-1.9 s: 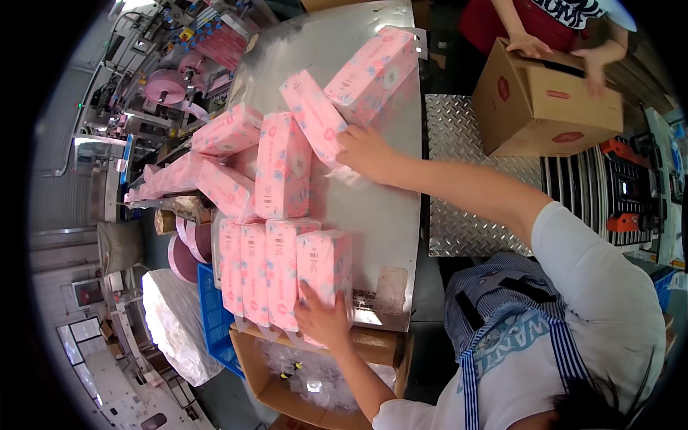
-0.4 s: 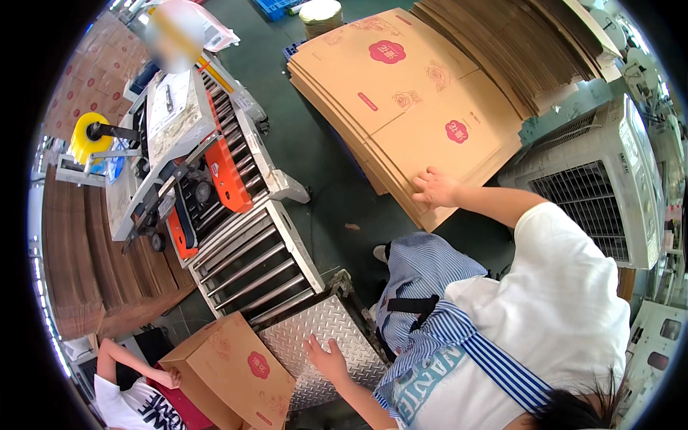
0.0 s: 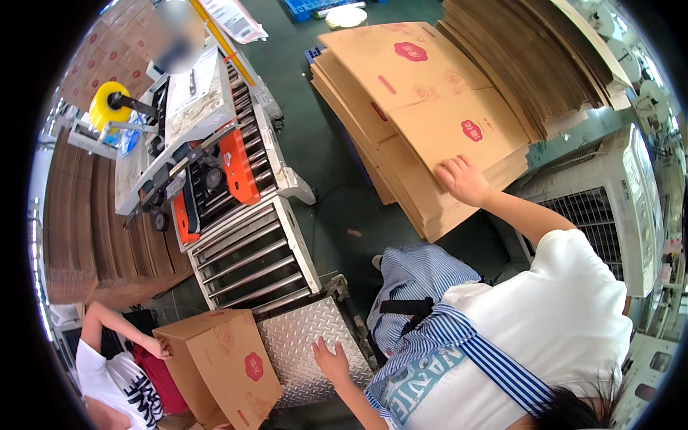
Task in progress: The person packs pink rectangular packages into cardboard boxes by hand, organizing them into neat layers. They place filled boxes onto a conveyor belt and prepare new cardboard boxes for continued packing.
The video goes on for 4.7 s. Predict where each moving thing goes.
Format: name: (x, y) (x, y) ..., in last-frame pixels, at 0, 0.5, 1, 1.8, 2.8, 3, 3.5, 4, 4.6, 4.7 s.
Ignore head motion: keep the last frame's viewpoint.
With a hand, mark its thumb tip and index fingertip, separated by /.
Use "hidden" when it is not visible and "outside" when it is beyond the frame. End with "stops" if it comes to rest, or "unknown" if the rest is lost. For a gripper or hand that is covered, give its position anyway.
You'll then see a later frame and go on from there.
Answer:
brown cardboard box: (425, 102) (450, 216) (276, 374) (300, 415) (290, 357) (294, 360) (278, 381) (307, 387) (277, 385) (300, 406)
left hand: (339, 347)/(320, 339) (314, 284)/(259, 274) (291, 423)/(285, 429) outside outside (316, 399)/(314, 405) (302, 407)/(286, 402) outside (315, 429)/(316, 424) outside
right hand: (450, 179)/(446, 174) (589, 307)/(598, 313) (258, 233)/(256, 236) (241, 345)/(228, 328) (265, 222)/(254, 211) (288, 299)/(292, 291) (297, 372)/(279, 376) (253, 327)/(255, 321) (303, 418)/(295, 413) (278, 373)/(256, 381)

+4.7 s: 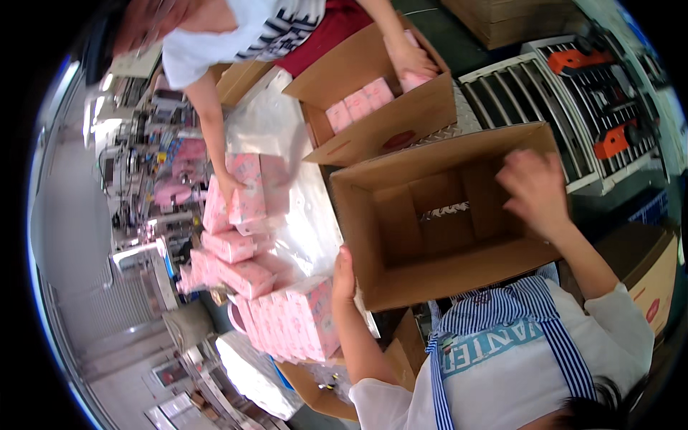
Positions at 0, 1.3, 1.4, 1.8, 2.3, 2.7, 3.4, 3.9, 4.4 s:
brown cardboard box: (446, 215) (410, 227) stops
row of five pink packages: (288, 322) (289, 323) (285, 327) (291, 310) (299, 314) (284, 300) (295, 298) (291, 298) (426, 249)
left hand: (350, 242)/(364, 231) (264, 319)/(251, 320) (265, 326)/(249, 320) (285, 321)/(268, 328) (338, 359)/(323, 337) (326, 320)/(307, 298) (280, 328)/(293, 321) (272, 329)/(283, 319) (342, 240)/(355, 240)
right hand: (520, 209)/(517, 181) (327, 334)/(337, 317) (321, 330)/(329, 313) (316, 278)/(324, 263) (335, 283)/(340, 243) (336, 282)/(336, 239) (320, 282)/(318, 244) (309, 259)/(312, 233) (489, 177)/(489, 171)

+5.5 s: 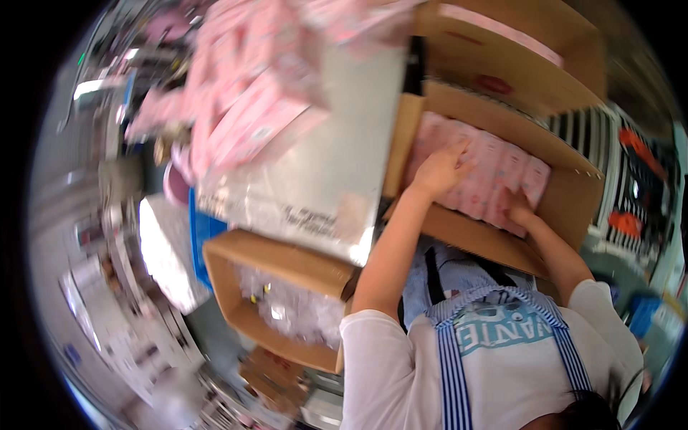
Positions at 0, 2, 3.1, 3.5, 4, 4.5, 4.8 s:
row of five pink packages: (478, 172) (498, 174) stops
pair of pink packages: hidden (279, 135) (310, 154) (467, 163) (448, 158) (440, 165) (440, 165)
row of three pink packages: hidden hidden hidden hidden (269, 98) (283, 103) (280, 153)
left hand: (472, 163)/(466, 145) (394, 195)/(377, 174) (297, 180)/(291, 153) (424, 200)/(422, 170) (421, 170)/(421, 149) (293, 142)/(253, 126) (257, 116)/(237, 115)
right hand: (504, 213)/(507, 187) (445, 198)/(441, 185) (336, 172)/(360, 138) (496, 215)/(512, 173) (449, 176)/(463, 164) (349, 118)/(353, 88) (290, 164)/(281, 126)

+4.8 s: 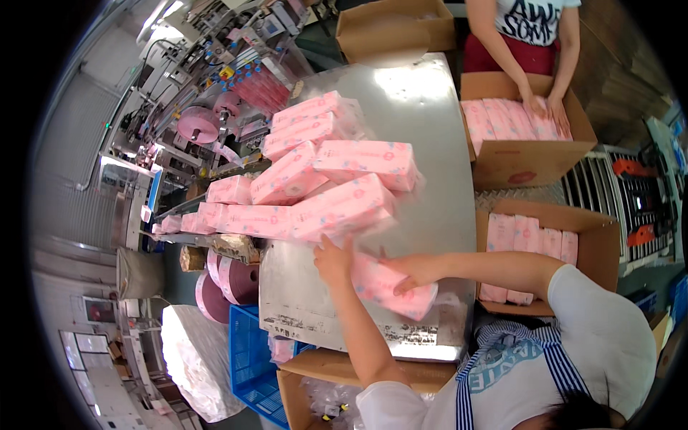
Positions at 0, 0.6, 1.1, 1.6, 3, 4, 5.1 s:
brown cardboard box: (546, 253) (546, 253) (546, 253) (546, 253) (559, 261) (596, 235) (601, 232)
row of three pink packages: (382, 274) (384, 283) (382, 263) (406, 280) (568, 263) (568, 263) hidden
left hand: (353, 239)/(326, 237) (391, 312)/(369, 312) (387, 308)/(375, 306) (414, 347)/(394, 328) (369, 257)/(370, 213) (496, 250)/(482, 241) (552, 246)/(532, 240)
right hand: (396, 283)/(381, 248) (340, 247)/(318, 217) (381, 229)/(375, 206) (468, 276)/(435, 239) (610, 276)/(622, 259) (620, 238)/(622, 233) (606, 232)/(610, 222)

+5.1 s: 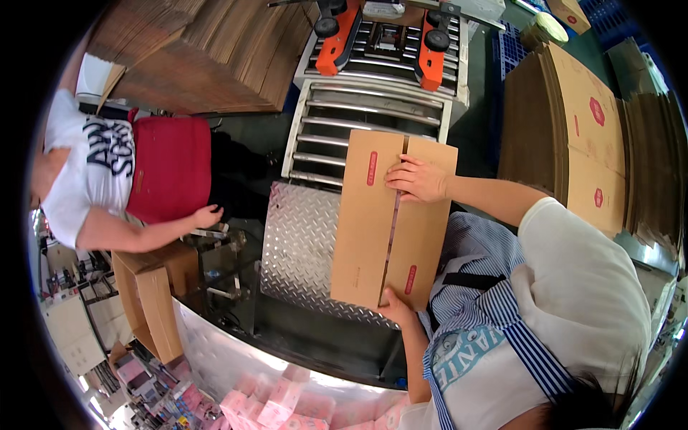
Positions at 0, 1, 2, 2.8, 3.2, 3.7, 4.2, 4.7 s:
brown cardboard box: (392, 220) (375, 51) (402, 24) hidden hidden hidden hidden hidden
brown cardboard box: (586, 140) (586, 140) (592, 143) (624, 153) (660, 206) (537, 237) (429, 282) (424, 296)
left hand: (382, 289)/(369, 292) (355, 103)/(353, 120) (406, 252)/(394, 248) (467, 239)/(459, 230) (555, 189)/(552, 162) (440, 333)/(414, 343) (476, 339)/(466, 351) (430, 302)/(425, 287)
right hand: (397, 196)/(386, 181) (396, 109)/(386, 83) (544, 143)/(544, 138) (611, 205)/(615, 198) unknown

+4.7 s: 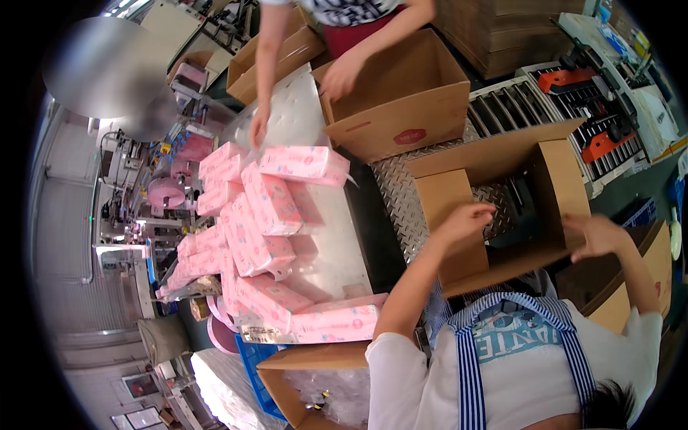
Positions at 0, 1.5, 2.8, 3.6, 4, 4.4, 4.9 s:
brown cardboard box: (500, 204) (494, 170) (391, 171) stops
pair of pink packages: (339, 320) (339, 320) (349, 321) (386, 229) (400, 216) (385, 219) (385, 219)
pink package: hidden hidden (221, 214) (221, 214) (221, 214) (273, 187) (266, 207)
left hand: (491, 222)/(494, 215) (380, 210)/(391, 208) (368, 325)/(351, 332) (342, 242)/(350, 235) (402, 240)/(391, 224) (299, 206)/(284, 200) (263, 226)/(257, 226)
right hand: (575, 261)/(568, 216) (519, 181)/(512, 151) (359, 207)/(335, 173) (392, 181)/(406, 194) (420, 223)/(417, 203) (361, 209)/(353, 197) (322, 235)/(301, 201)

